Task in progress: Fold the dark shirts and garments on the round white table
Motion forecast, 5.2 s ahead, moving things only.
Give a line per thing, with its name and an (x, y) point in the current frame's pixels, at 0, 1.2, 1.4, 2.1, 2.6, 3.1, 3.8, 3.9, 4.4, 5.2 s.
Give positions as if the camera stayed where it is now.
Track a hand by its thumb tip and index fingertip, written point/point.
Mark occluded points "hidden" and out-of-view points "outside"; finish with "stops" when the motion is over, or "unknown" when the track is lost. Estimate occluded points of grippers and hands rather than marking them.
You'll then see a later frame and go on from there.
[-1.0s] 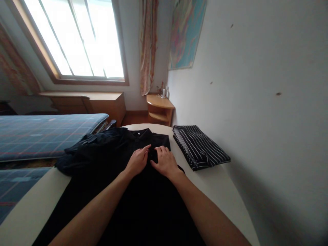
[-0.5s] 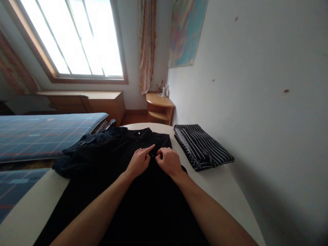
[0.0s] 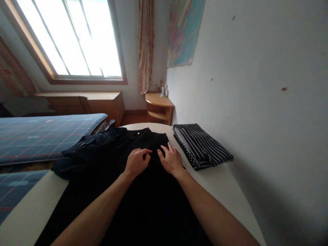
left hand: (148, 154)/(152, 152) (153, 156)/(156, 150) (155, 157)/(156, 149) (152, 157)/(155, 149) (154, 159)/(157, 151) (154, 160)/(158, 151) (154, 160)/(159, 155) (155, 160)/(160, 156) (157, 162)/(163, 157) (158, 163)/(158, 152)
right hand: (159, 150)/(162, 146) (163, 132)/(164, 131) (163, 131)/(163, 131) (158, 171)/(156, 159) (180, 167)/(174, 157) (182, 160)/(178, 162) (182, 163)/(179, 163) (177, 164)/(172, 158) (168, 162)/(171, 155) (170, 162)/(172, 155)

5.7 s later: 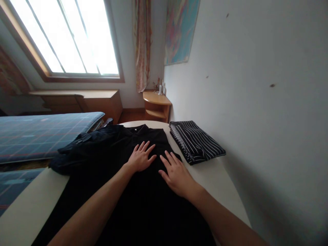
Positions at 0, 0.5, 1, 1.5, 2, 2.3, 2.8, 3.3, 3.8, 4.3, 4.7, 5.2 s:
black collared shirt: (141, 176) (140, 179) (138, 177) (137, 175) (133, 177) (132, 177) (128, 178) (125, 180) (123, 181) (123, 179) (122, 176) (122, 173)
left hand: (156, 156)/(155, 145) (155, 161)/(156, 150) (155, 164)/(157, 152) (155, 164)/(157, 152) (151, 156)/(155, 146) (151, 157)/(155, 153) (144, 154)/(148, 148) (142, 152)/(143, 149) (140, 154)/(142, 150) (139, 155)/(143, 150) (139, 154)/(143, 151) (139, 154)/(142, 147)
right hand: (160, 170)/(160, 156) (163, 165)/(166, 154) (167, 158)/(170, 152) (171, 158)/(170, 148) (159, 172)/(153, 153) (156, 177)/(154, 160) (148, 184)/(146, 176) (142, 226)/(132, 195) (137, 242)/(125, 210) (152, 161)/(151, 155) (159, 130)/(166, 129) (151, 123)/(153, 120)

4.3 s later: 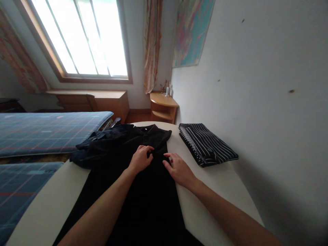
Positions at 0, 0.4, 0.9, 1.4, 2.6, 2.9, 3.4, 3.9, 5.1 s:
black collared shirt: (136, 177) (134, 174) (134, 171) (135, 171) (135, 171) (135, 171) (135, 171) (135, 171) (148, 171)
left hand: (151, 155)/(155, 150) (151, 154)/(155, 151) (150, 154)/(154, 147) (150, 155)/(155, 148) (149, 152)/(151, 150) (149, 152)/(151, 150) (149, 153)/(152, 149) (149, 154)/(154, 149) (162, 142)/(163, 139)
right hand: (165, 161)/(163, 156) (170, 131)/(176, 131) (162, 124)/(163, 122) (165, 129)/(163, 129) (155, 124)/(156, 126) (162, 124)/(161, 126) (162, 127)/(162, 127) (156, 134)/(157, 131) (171, 162)/(168, 155)

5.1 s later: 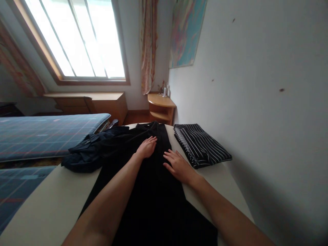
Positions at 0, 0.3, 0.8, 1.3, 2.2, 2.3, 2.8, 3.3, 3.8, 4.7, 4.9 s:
black collared shirt: (141, 174) (143, 175) (141, 187) (141, 187) (139, 187) (138, 186) (137, 182) (136, 181) (137, 182) (143, 188) (145, 191)
left hand: (156, 144)/(158, 140) (156, 145)/(158, 141) (157, 196)/(166, 193) (168, 229)/(175, 213) outside outside outside outside outside outside outside
right hand: (164, 164)/(161, 156) (163, 180)/(166, 181) (170, 166)/(165, 169) (171, 180)/(166, 176) (167, 177)/(164, 174) (165, 175)/(162, 172) (155, 145)/(150, 144) (155, 143)/(151, 143) (153, 149)/(152, 143) (155, 155)/(159, 146) (160, 159)/(162, 149)

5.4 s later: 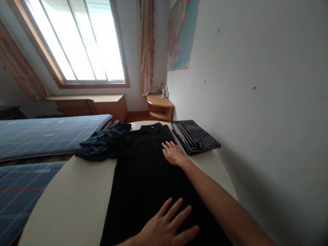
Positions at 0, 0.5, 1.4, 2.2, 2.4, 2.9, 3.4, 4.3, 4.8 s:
black collared shirt: (152, 175) (152, 173) (154, 171) (154, 170) (154, 169) (154, 168) (153, 166) (154, 164) (154, 163)
left hand: (183, 238)/(198, 227) (163, 190)/(168, 180) (118, 154)/(116, 149) (122, 156)/(118, 151) (122, 157)/(119, 152) (123, 153)/(121, 148) (132, 161)/(142, 157) (126, 156)/(128, 152) (121, 156)/(128, 156)
right hand: (163, 150)/(163, 144) (161, 144)/(162, 142) stops

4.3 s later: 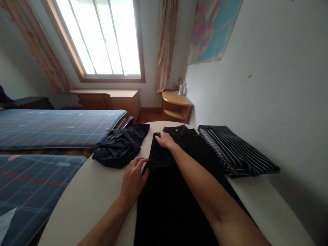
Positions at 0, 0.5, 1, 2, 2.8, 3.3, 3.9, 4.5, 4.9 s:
black collared shirt: (178, 180) (179, 179) (179, 179) (180, 186) (181, 183) (189, 185) (200, 188) (189, 184) (187, 182)
left hand: (146, 167)/(149, 161) (142, 167)/(149, 167) (147, 168)/(151, 168) (145, 168)/(145, 166) (150, 168)/(154, 163) (172, 166)/(172, 159) (190, 183)/(188, 167) (182, 173)/(179, 158) (180, 177)/(183, 164)
right hand: (155, 136)/(157, 135) (154, 133)/(153, 133) (155, 136)/(154, 131) (150, 150)/(154, 147) (151, 143)/(150, 138) (164, 138)/(161, 129) (183, 147)/(178, 141) (187, 161)/(186, 149) (187, 158)/(183, 149)

